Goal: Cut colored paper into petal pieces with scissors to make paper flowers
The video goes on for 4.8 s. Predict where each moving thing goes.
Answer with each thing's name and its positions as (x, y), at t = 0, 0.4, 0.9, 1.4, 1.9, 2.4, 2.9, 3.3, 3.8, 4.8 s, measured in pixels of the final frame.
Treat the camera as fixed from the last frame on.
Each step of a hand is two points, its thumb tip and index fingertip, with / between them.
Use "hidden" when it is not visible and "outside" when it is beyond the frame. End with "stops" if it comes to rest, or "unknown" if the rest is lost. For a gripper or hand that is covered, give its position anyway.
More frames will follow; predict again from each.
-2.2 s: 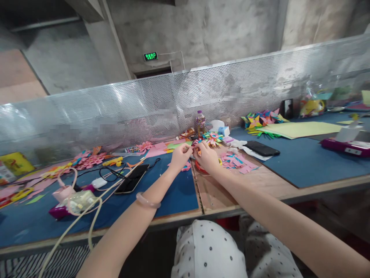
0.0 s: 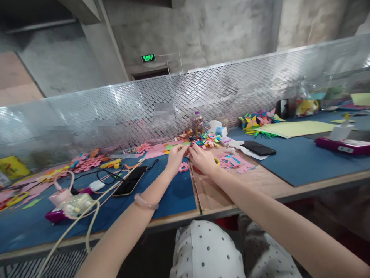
right hand: (192, 154)/(190, 151) (194, 148)/(193, 145) (193, 147)/(192, 150) (192, 148)/(192, 150) (193, 148)/(191, 150) (193, 148)/(192, 150) (193, 148)/(192, 151) (192, 149)/(191, 152) (193, 150)/(191, 152) (195, 146)/(192, 152)

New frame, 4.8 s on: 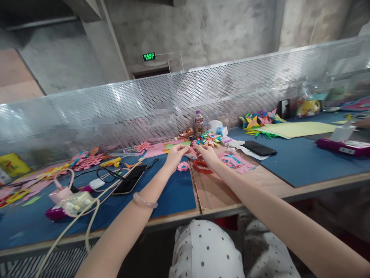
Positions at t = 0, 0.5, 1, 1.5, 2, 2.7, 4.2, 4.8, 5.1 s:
left hand: (190, 147)/(191, 147) (191, 148)/(191, 148) (191, 147)/(191, 148) (194, 148)/(197, 151) (193, 149)/(194, 151) (193, 150)/(194, 150) (191, 152)/(196, 153) (189, 155)/(190, 161) (189, 155)/(191, 161)
right hand: (195, 145)/(193, 151) (193, 149)/(192, 154) (193, 149)/(192, 152) (196, 149)/(194, 151) (194, 147)/(193, 147) (194, 148)/(192, 149) (194, 154)/(191, 153) stops

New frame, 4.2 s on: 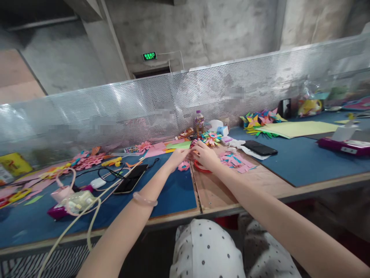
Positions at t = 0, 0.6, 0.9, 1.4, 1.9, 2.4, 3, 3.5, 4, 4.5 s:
left hand: (191, 152)/(196, 152) (189, 155)/(190, 160) (189, 155)/(191, 160) (188, 157)/(192, 159) (190, 154)/(194, 158) (189, 150)/(195, 154) (195, 154)/(198, 149) (193, 153)/(195, 151) (194, 154)/(195, 153) (193, 155)/(193, 156)

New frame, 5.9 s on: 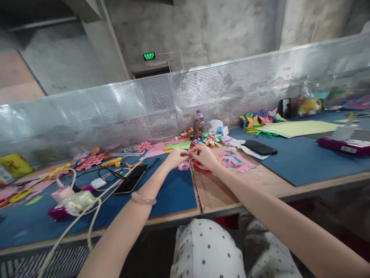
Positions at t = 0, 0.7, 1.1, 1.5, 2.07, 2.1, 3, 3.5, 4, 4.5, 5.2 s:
left hand: (192, 157)/(192, 158) (192, 158)/(193, 158) (192, 158)/(193, 158) (193, 160)/(193, 159) (193, 156)/(192, 158) (193, 157)/(192, 159) (192, 158)/(193, 157) (193, 157)/(193, 156) (193, 156)/(193, 156) (193, 156)/(193, 154) (191, 149)/(194, 151)

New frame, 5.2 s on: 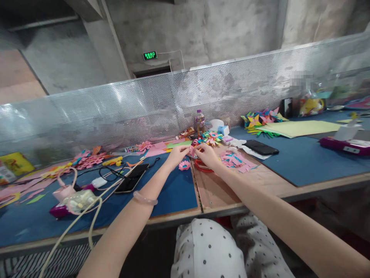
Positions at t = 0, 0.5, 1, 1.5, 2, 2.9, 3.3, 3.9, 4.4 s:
folded pink paper petal: (193, 151) (191, 152) (191, 152) (190, 153) (173, 161) (165, 170) (165, 170) (165, 170) hidden
small pink paper piece: hidden hidden hidden hidden hidden (174, 157) (187, 156) (188, 152) (192, 149)
left hand: (192, 149)/(194, 151) (191, 150)/(191, 149) (191, 150)/(191, 150) (189, 151)/(190, 150) (176, 157)/(175, 158) (175, 156)/(174, 156) (188, 155)/(187, 155) (188, 151)/(188, 149) (191, 149)/(191, 147)
right hand: (195, 149)/(194, 153) (195, 150)/(194, 154) (193, 150)/(195, 155) (193, 151)/(195, 157) (195, 152)/(191, 152) (195, 151)/(193, 150) (191, 152)/(191, 157) (190, 153)/(190, 156) (193, 149)/(191, 146)

